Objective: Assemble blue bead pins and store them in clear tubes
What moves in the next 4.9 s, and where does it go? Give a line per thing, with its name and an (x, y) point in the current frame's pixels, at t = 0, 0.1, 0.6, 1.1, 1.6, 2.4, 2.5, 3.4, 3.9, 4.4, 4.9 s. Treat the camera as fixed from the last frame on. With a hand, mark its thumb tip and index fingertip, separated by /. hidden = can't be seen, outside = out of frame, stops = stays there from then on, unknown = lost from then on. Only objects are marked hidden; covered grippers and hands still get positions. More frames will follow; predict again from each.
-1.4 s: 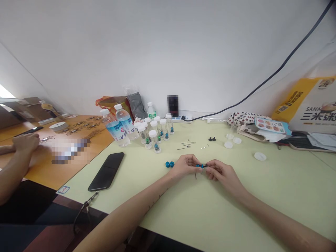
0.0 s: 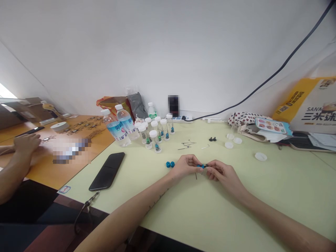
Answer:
right hand: (209, 167)/(207, 170) (209, 167)/(206, 169) (209, 168)/(206, 170) (209, 167)/(208, 173) (210, 165)/(206, 169) (212, 163)/(206, 166) (212, 163)/(207, 166) (213, 163)/(205, 166) (212, 163)/(205, 162) stops

